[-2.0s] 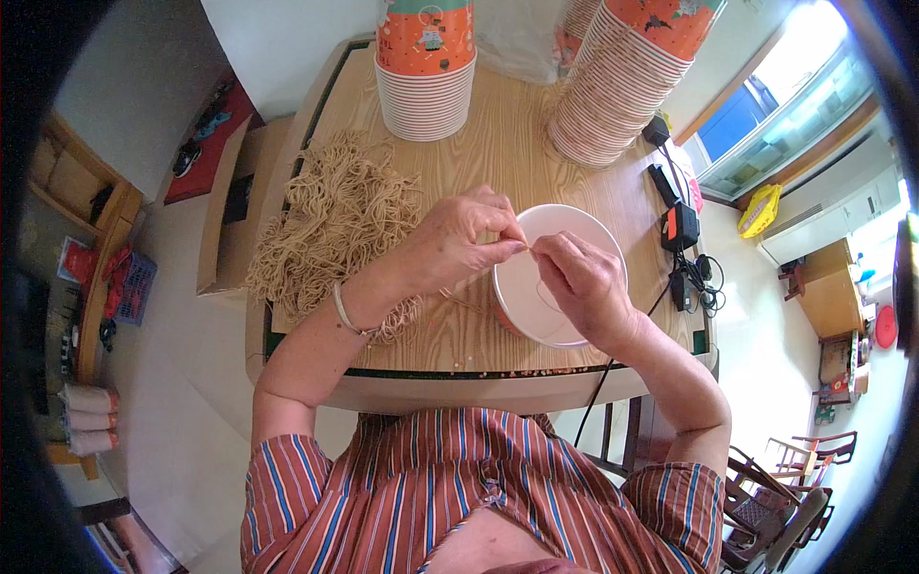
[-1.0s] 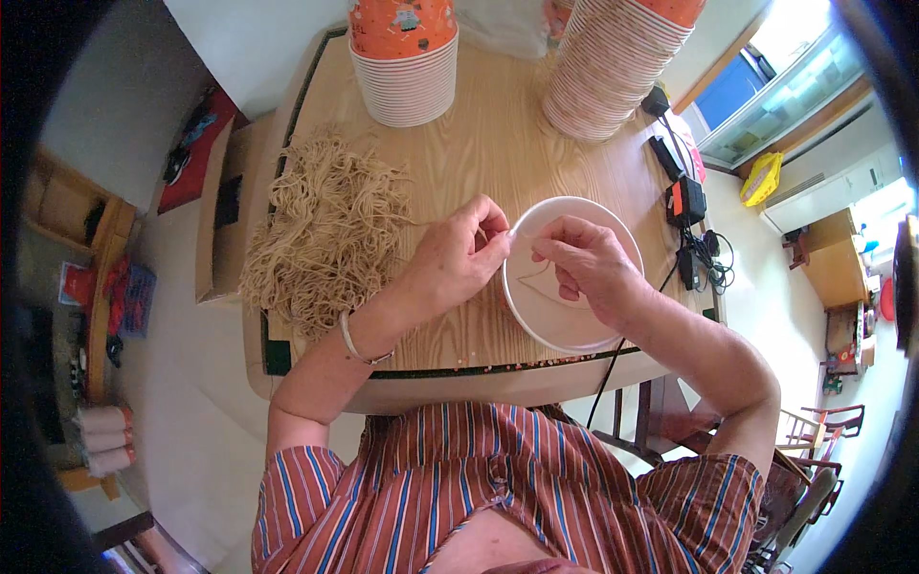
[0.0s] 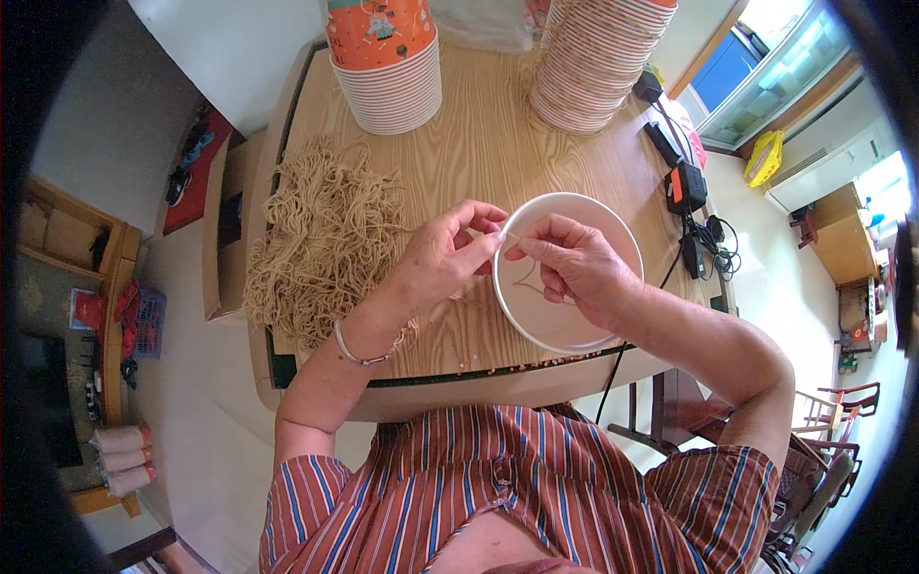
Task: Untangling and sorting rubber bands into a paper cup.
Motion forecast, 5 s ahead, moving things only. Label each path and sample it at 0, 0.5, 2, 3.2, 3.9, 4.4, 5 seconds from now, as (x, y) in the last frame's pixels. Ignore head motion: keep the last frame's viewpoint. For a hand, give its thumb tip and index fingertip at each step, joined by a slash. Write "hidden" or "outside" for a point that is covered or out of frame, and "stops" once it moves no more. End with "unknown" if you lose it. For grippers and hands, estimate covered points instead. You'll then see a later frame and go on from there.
orange and teal paper cup: (567, 273) (568, 272) (567, 273) (549, 275) (560, 261) (561, 274) (565, 277)
beige string: (528, 270) (527, 270) (520, 266) (519, 207) (524, 241) (528, 265) (536, 278)
left hand: (498, 237)/(504, 223) (502, 235)/(508, 223) (493, 239)/(506, 225) (508, 205)/(507, 201) (513, 209)/(519, 200) (502, 264)/(505, 246) (511, 272)/(518, 263)
right hand: (527, 240)/(523, 245) (523, 236)/(520, 244) (516, 235)/(513, 243) (533, 247)/(500, 219) (529, 244)/(534, 229) (517, 234)/(529, 253) (514, 231)/(531, 255)

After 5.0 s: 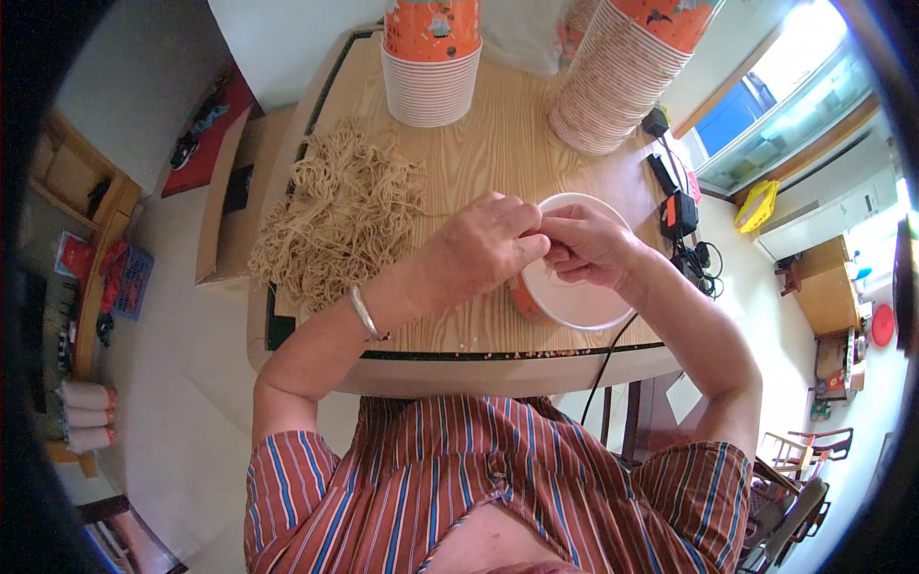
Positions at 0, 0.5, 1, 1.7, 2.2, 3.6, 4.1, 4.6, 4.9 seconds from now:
beige string: (547, 264) (530, 240) (523, 229) (525, 226) (528, 227) stops
left hand: (526, 255)/(534, 247) (523, 253)/(519, 245) (517, 233)/(514, 225) stops
right hand: (531, 222)/(544, 244) (529, 233)/(532, 249) (527, 241)/(531, 241) (528, 235)/(536, 228) (530, 231)/(536, 228) (541, 220)/(541, 230) (541, 220)/(539, 231) (538, 226)/(541, 217) (539, 234)/(542, 229)

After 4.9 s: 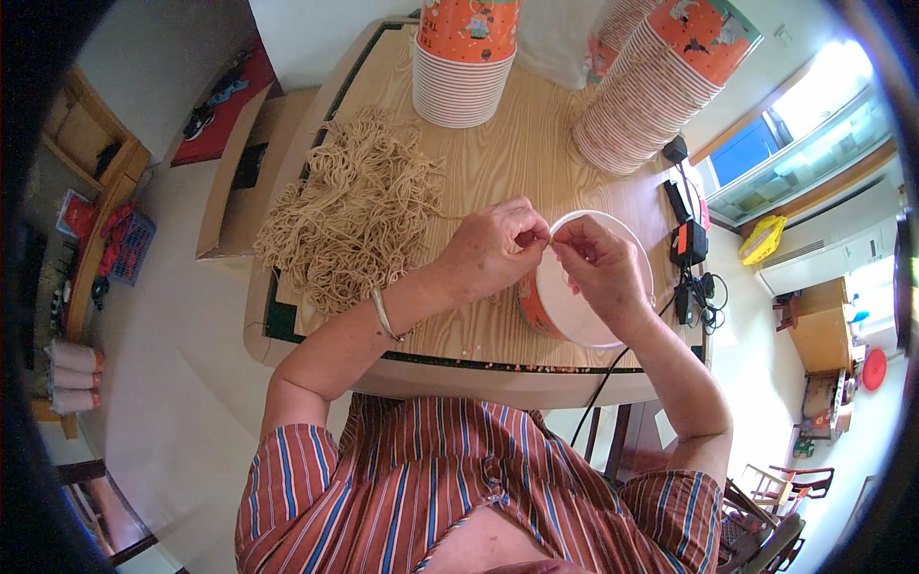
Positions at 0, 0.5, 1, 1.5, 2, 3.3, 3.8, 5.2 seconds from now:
beige string: (551, 241) (563, 271) (560, 273) (558, 275) (544, 241) (540, 234) (544, 240) (535, 238)
left hand: (539, 246)/(539, 239) (542, 250)/(541, 241) (536, 252)/(538, 239) (536, 245)/(535, 238) (530, 236)/(529, 231) (541, 242)/(536, 227) (538, 244)/(533, 235) (518, 229)/(529, 232)
right hand: (555, 250)/(558, 245) (557, 249)/(555, 249) (558, 245)/(555, 252) (557, 242)/(555, 253) (543, 243)/(546, 243) stops

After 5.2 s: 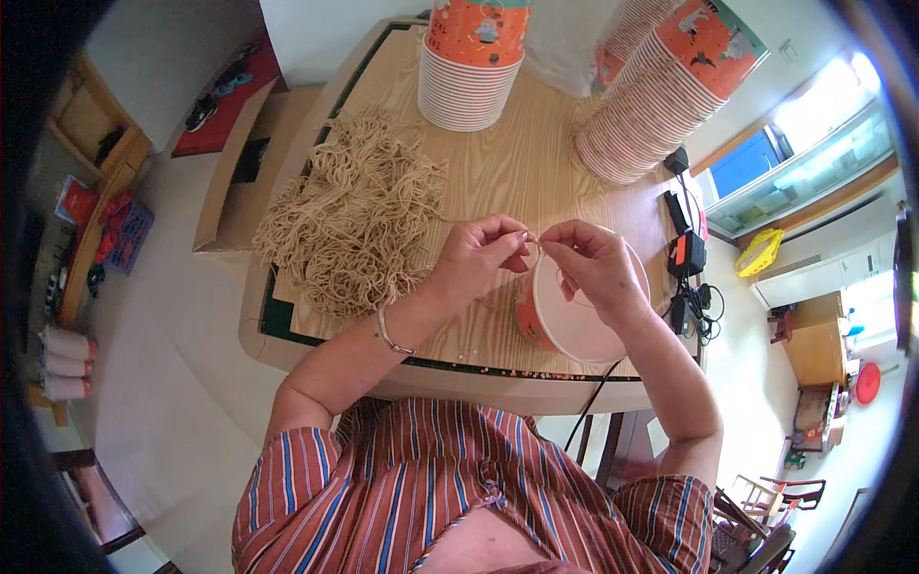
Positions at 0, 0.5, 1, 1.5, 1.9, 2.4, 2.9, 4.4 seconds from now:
beige string: (536, 244) (540, 244) (555, 244) (555, 244) (554, 243) (549, 250) (545, 254) (551, 265)
left hand: (519, 234)/(530, 237) (532, 241)/(535, 240) (546, 238)/(544, 238) (551, 245)/(547, 242) (547, 245)/(544, 239) (536, 261)/(536, 250) (527, 263)/(528, 260) (536, 277)/(533, 272)
right hand: (546, 244)/(543, 245) (546, 246)/(546, 246) (563, 246)/(560, 241) (558, 238)/(559, 238) (558, 240)/(565, 247) (559, 243)/(563, 248) (557, 252)/(561, 256) (563, 255)/(572, 248)

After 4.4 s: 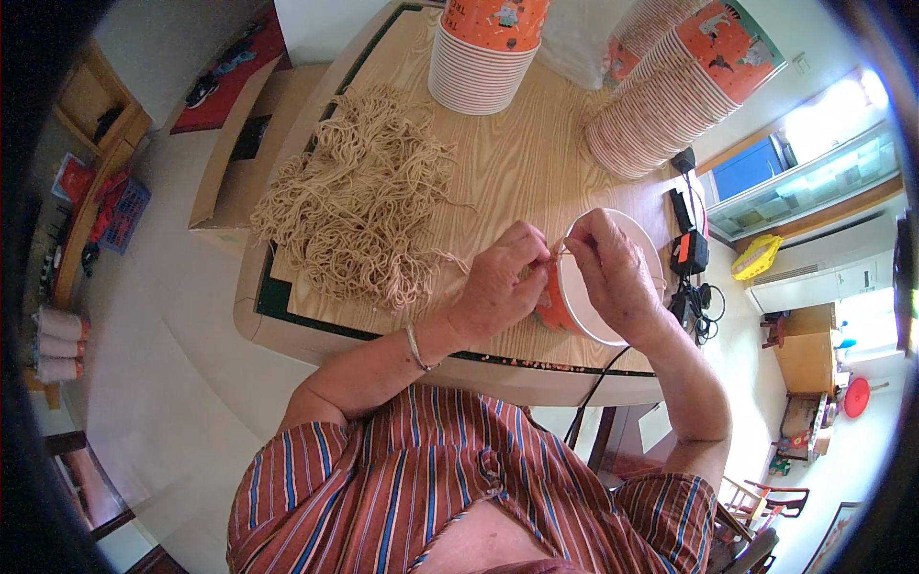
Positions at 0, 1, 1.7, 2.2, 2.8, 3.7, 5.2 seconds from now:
orange and teal paper cup: (599, 280) (596, 287) (597, 284) (598, 285) (598, 284) (586, 284) outside
beige string: (560, 254) (568, 249) (575, 249) (568, 242) (601, 230) (531, 247) hidden
left hand: (543, 266)/(541, 260) (555, 258)/(554, 250) (555, 264)/(553, 259) (541, 232)/(533, 212) (553, 247)/(547, 244) (537, 228)/(538, 222) unknown
right hand: (573, 245)/(583, 238) (575, 257)/(582, 251) (596, 243)/(604, 242) (586, 226)/(597, 221) (647, 228)/(648, 228) (626, 244)/(617, 233) unknown

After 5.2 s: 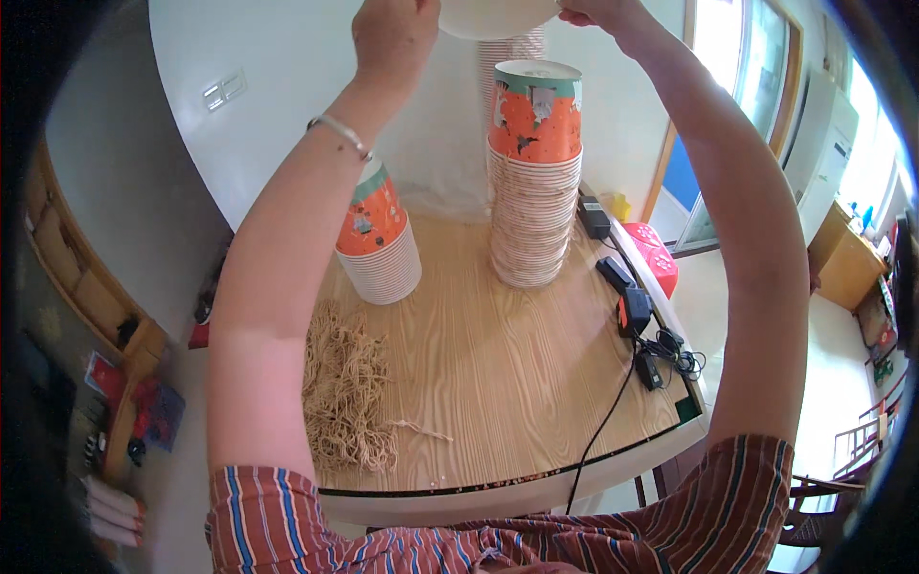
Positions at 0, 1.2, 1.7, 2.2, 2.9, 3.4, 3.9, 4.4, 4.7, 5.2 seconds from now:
orange and teal paper cup: (497, 13) (546, 78) (540, 93) (540, 110) (541, 116) (539, 117) (538, 108) stops
beige string: hidden (544, 105) (538, 124) (540, 144) (541, 152) (537, 165) hidden hidden hidden hidden
orange and teal paper cup: (369, 208) (369, 208) (369, 208) (369, 208) (369, 208) (369, 208) (369, 208) (373, 200) (376, 200) (360, 160)
left hand: outside (511, 118)/(520, 112) (503, 137)/(511, 130) (502, 152)/(508, 144) (501, 156)/(511, 146) (498, 157)/(516, 143) (484, 176)/(495, 154) (347, 211)/(316, 198) (363, 201)/(336, 183) (345, 159)/(327, 139)
right hand: (559, 4)/outside (570, 103)/(563, 91) (568, 110)/(562, 100) (569, 121)/(562, 113) (572, 124)/(564, 118) (573, 127)/(564, 119) (601, 144)/(588, 119) (459, 232)/(458, 194) (377, 209)/(393, 177) (361, 166)/(377, 142)

